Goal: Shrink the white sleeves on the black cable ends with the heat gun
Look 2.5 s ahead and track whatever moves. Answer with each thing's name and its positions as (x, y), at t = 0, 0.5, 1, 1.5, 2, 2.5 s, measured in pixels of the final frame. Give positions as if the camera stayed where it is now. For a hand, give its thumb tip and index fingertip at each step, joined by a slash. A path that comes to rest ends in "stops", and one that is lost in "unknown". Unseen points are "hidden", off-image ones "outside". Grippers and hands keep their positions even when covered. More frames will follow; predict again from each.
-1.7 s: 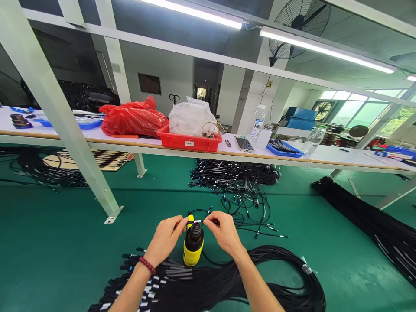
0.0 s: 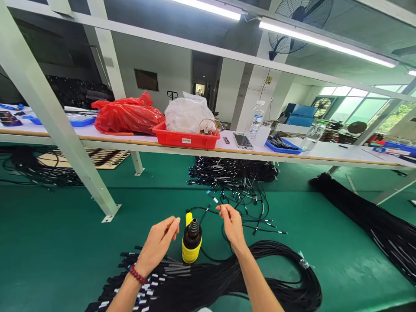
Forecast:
right hand: (223, 207)/(217, 210) (219, 239)/(217, 234) (204, 309)/outside (209, 265)/(208, 277) (215, 273)/(211, 276) (211, 278)/(204, 274)

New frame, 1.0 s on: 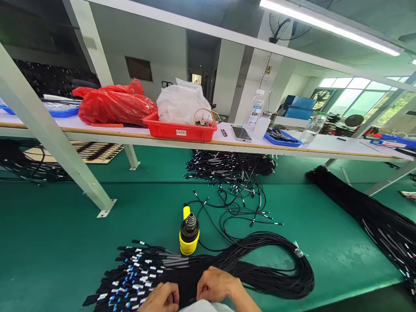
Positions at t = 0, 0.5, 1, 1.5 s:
right hand: (202, 299)/(198, 307) (206, 259)/(205, 270) (212, 266)/(208, 269) (208, 270)/(201, 267)

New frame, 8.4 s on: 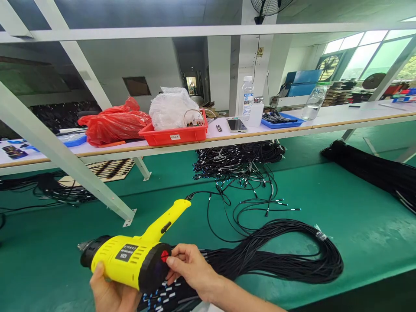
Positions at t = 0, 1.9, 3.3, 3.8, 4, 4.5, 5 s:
yellow and black heat gun: (133, 258) (199, 224) hidden (195, 233) stops
black cable with white sleeve: hidden hidden hidden (191, 257) (188, 247) (193, 222) (195, 213)
left hand: (108, 255)/(122, 240) (204, 228)/(197, 221) unknown
right hand: (166, 261)/(168, 261) (210, 291)/(206, 287) unknown

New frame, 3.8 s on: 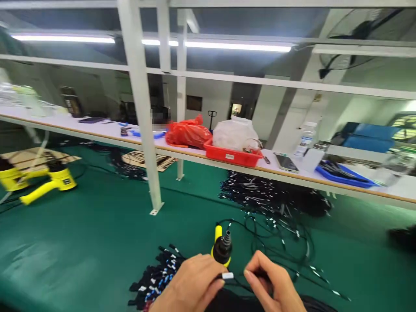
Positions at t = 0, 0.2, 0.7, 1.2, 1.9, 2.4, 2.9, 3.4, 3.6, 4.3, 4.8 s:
black cable with white sleeve: (228, 276) (227, 263) (234, 240) (232, 231) stops
left hand: (221, 284)/(231, 277) (220, 268)/(222, 271) (225, 241)/(218, 249) (225, 223)/(214, 237) (225, 224)/(218, 234) (224, 225)/(220, 231) (224, 223)/(218, 237) (225, 225)/(222, 231) (224, 222)/(217, 235) (225, 225)/(221, 230) (225, 224)/(220, 231)
right hand: (245, 267)/(250, 284) (242, 261)/(245, 273) (241, 239)/(245, 247) (238, 232)/(241, 237) stops

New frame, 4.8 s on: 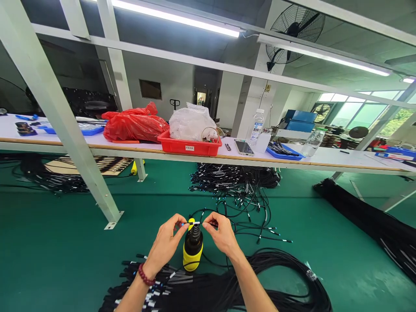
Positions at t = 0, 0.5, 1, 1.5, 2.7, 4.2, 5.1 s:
black cable with white sleeve: hidden hidden hidden hidden (166, 275) (197, 224) (198, 224)
left hand: (189, 222)/(186, 229) (187, 219)/(179, 240) (188, 220)/(184, 235) (189, 220)/(184, 234) (168, 275)/(168, 277) (188, 220)/(182, 235) (188, 223)/(187, 229)
right hand: (205, 223)/(205, 228) (205, 222)/(205, 236) (204, 225)/(205, 230) (204, 222)/(203, 231) (217, 245)/(214, 244) (203, 223)/(209, 229) (204, 224)/(205, 228)

